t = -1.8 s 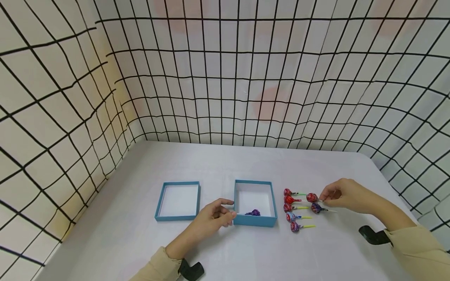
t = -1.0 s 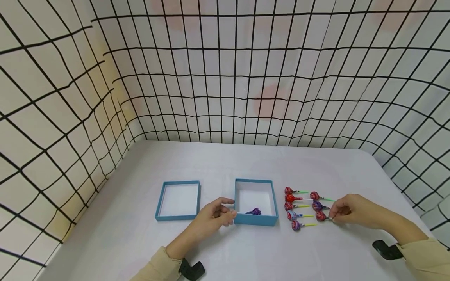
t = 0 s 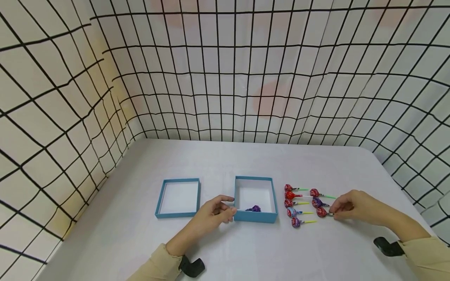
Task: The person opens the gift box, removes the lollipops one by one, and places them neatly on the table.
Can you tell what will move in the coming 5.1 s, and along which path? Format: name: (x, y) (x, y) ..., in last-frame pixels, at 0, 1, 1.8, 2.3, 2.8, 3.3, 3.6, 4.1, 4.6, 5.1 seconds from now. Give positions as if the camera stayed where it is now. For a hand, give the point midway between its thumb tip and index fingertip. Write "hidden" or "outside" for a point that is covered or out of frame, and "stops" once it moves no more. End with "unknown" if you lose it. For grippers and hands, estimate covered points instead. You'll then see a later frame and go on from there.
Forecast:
right hand: (335, 214) (292, 187) (249, 199) (247, 201) (247, 193) (247, 195) (246, 196) (251, 192) (253, 195) (254, 196)

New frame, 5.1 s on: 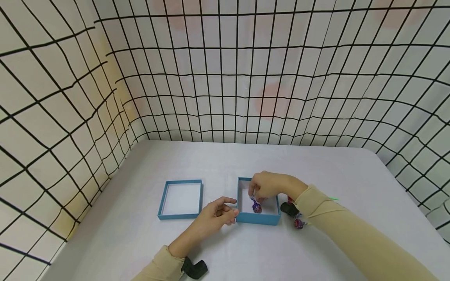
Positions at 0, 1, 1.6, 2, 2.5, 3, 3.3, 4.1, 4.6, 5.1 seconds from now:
purple lollipop with white stick: (257, 207) (254, 207) (249, 196) (247, 202) (246, 202) (244, 198) (246, 193) (267, 186) (292, 190) (319, 204)
right hand: (257, 197) (258, 200) (259, 203) (260, 203) (258, 202) (258, 199) (260, 195) (278, 190) (305, 195) (332, 208)

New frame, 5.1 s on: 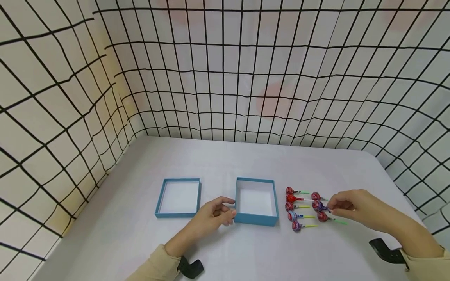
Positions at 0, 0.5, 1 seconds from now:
purple lollipop with white stick: (319, 207) (326, 223) (328, 228)
right hand: (332, 211) (340, 226) (341, 229)

